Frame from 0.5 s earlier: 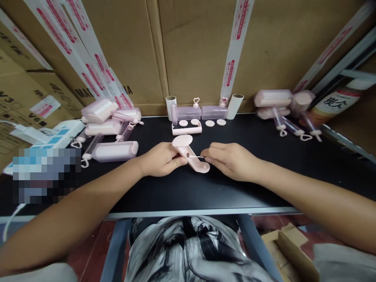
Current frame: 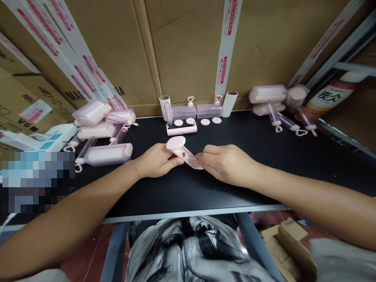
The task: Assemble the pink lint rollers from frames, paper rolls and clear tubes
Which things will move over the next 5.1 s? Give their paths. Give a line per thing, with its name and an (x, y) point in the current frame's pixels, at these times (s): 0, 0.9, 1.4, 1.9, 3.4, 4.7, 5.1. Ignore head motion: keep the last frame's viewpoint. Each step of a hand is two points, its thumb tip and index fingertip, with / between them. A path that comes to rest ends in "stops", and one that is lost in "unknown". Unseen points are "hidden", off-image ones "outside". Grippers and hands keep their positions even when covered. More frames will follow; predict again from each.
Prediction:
pink roller frame: (184, 154) (178, 171) (181, 172) (182, 168) (191, 160) (196, 154) (197, 158)
small screwdriver: (194, 160) (194, 166) (194, 167) (193, 164) (196, 161) (240, 189) (223, 174)
left hand: (183, 161)/(186, 158) (183, 156)/(175, 169) (188, 156)/(176, 173) (188, 154)/(178, 170) (195, 163)/(179, 169) (191, 161)/(187, 160) (192, 166)/(189, 165)
right hand: (200, 161)/(200, 162) (200, 167)/(200, 171) (202, 169)/(205, 176) (199, 166)/(201, 173) (206, 163)/(206, 169) (194, 163)/(192, 167) (197, 168)/(193, 171)

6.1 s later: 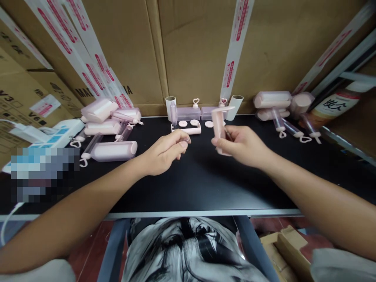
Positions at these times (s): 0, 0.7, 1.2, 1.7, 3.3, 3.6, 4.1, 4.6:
pink roller frame: (219, 131) (254, 135) (254, 135) (252, 137) hidden (265, 117) (212, 132) (213, 129)
clear purple handle tube: (183, 143) (172, 147) (176, 144) hidden (229, 113) stops
left hand: (189, 143)/(188, 146) (184, 144)/(179, 133) (192, 153)/(186, 131) (192, 154)/(190, 151) (191, 157)/(189, 158) (191, 157)/(189, 158) (192, 160)/(190, 161) (190, 164)/(190, 164)
right hand: (214, 139)/(224, 145) (245, 130)/(257, 131) (202, 127)/(202, 130) unknown

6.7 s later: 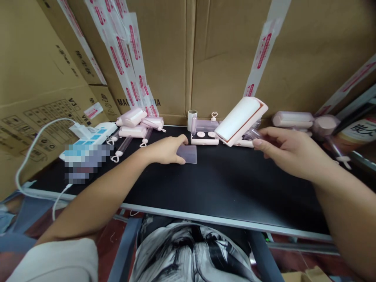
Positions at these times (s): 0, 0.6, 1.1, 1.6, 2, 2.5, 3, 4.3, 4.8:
translucent purple roller cover: (187, 154) (211, 151) (208, 147) stops
pink roller frame with clear handle: hidden (258, 114) (236, 134) (203, 167) (201, 182) (207, 182) (223, 178) (240, 185) (240, 185)
white paper roll: hidden (250, 107) (226, 126) (199, 157) (204, 167) (208, 167) (190, 149) (209, 158) (212, 147)
round pink end cap: hidden hidden hidden hidden hidden hidden hidden (228, 165) (233, 147)
pink heart-loop handle cap: hidden hidden hidden (234, 209) (217, 241) (227, 240) (263, 229) (294, 205) (294, 205)
left hand: (184, 163)/(188, 144) (209, 157)/(210, 143) (207, 125)/(207, 125) (210, 162)/(210, 153) (211, 178)/(213, 169) (215, 176)/(217, 166) (198, 147)/(195, 141) (210, 164)/(192, 145) (210, 147)/(190, 140)

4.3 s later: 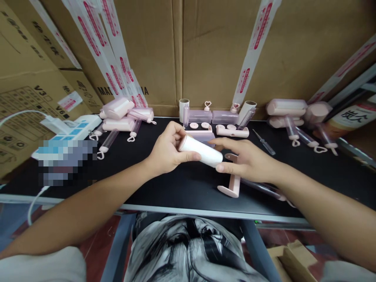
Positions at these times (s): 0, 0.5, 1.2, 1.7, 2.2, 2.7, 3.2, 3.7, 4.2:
white paper roll: (201, 151) (203, 140) (194, 156) (191, 163) (191, 163) (191, 163) (191, 163) (175, 152) (177, 136)
round pink end cap: (182, 143) (180, 138) (175, 155) (182, 141) (189, 128) (193, 134) stops
round pink end cap: (222, 158) (227, 139) (212, 155) (218, 144) (202, 132) stops
left hand: (202, 158)/(182, 138) (202, 139)/(181, 133) (195, 151)/(178, 154) (184, 142)/(174, 143) (198, 127)/(194, 133) (195, 128)/(190, 136) (194, 143)/(186, 145) (173, 153)/(175, 140) (179, 136)/(182, 122)
right hand: (215, 165)/(207, 147) (220, 147)/(228, 133) (208, 160)/(212, 153) (215, 143)/(215, 144) (200, 130)/(199, 134) (202, 129)/(203, 134) (218, 130)/(216, 128) (230, 137)/(228, 135) (222, 144)/(223, 138)

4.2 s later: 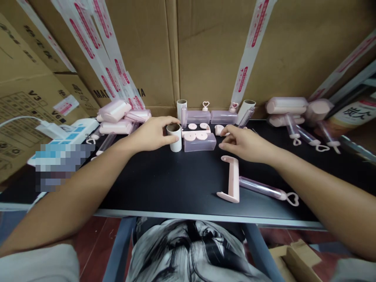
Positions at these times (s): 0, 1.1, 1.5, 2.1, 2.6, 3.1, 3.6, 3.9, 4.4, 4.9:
pink roller frame: (220, 131) (220, 131) (220, 131) (229, 132) (227, 130) (230, 129) (227, 128) stops
pink roller frame with clear handle: (234, 179) (234, 179) (234, 179) (234, 179) (234, 179) (234, 179) (234, 179) (234, 179) (223, 171) (182, 147)
white paper roll: (175, 138) (176, 129) (176, 128) (174, 124) stops
round pink end cap: (190, 136) (190, 129) stops
round pink end cap: (201, 136) (201, 129) stops
left hand: (177, 138)/(180, 124) (180, 129)/(182, 117) (180, 130)/(181, 117) (185, 132)/(183, 121) (187, 145)/(186, 141) (187, 144)/(186, 143) (187, 144)/(186, 145) (187, 147)/(186, 148) (202, 158)/(197, 165) (191, 147)/(190, 141)
right hand: (221, 146)/(222, 139) (207, 141)/(206, 127) (207, 139)/(205, 125) (242, 137)/(242, 140) (236, 134)/(238, 136) (242, 131)/(244, 128) (239, 130)/(240, 126) (241, 128)/(246, 124) (228, 178)/(230, 175) (204, 170)/(206, 157)

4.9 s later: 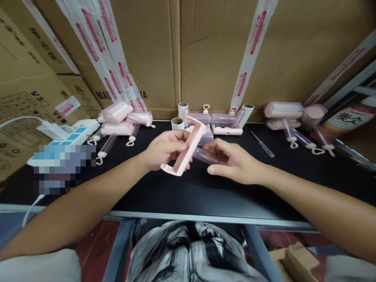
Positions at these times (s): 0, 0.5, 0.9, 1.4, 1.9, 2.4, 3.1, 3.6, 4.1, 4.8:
small screwdriver: (263, 145) (263, 145) (263, 145) (263, 145) (263, 145) (263, 143) (212, 168) (212, 172) (211, 172) (214, 167)
pink roller frame with clear handle: (188, 148) (174, 155) (145, 122) (150, 109) (181, 148) (196, 167) (189, 171) (190, 174) (190, 174) (193, 168)
pink heart-loop handle cap: hidden hidden (223, 128) (211, 127) stops
left hand: (194, 149)/(192, 143) (183, 169)/(196, 161) (152, 104)/(178, 110) (139, 102)/(172, 121) (186, 153)/(182, 158) (195, 173)/(198, 172) (195, 164)/(184, 174) (197, 170)/(184, 176) (196, 167)/(184, 178) (199, 160)/(186, 169)
right hand: (207, 171)/(208, 159) (211, 166)/(205, 163) (218, 128)/(224, 128) (204, 133)/(208, 131) (244, 112)/(248, 115) (270, 149)/(265, 149) (223, 169)/(221, 176) (218, 167)/(218, 176) (218, 168)/(218, 179) (217, 163)/(218, 174)

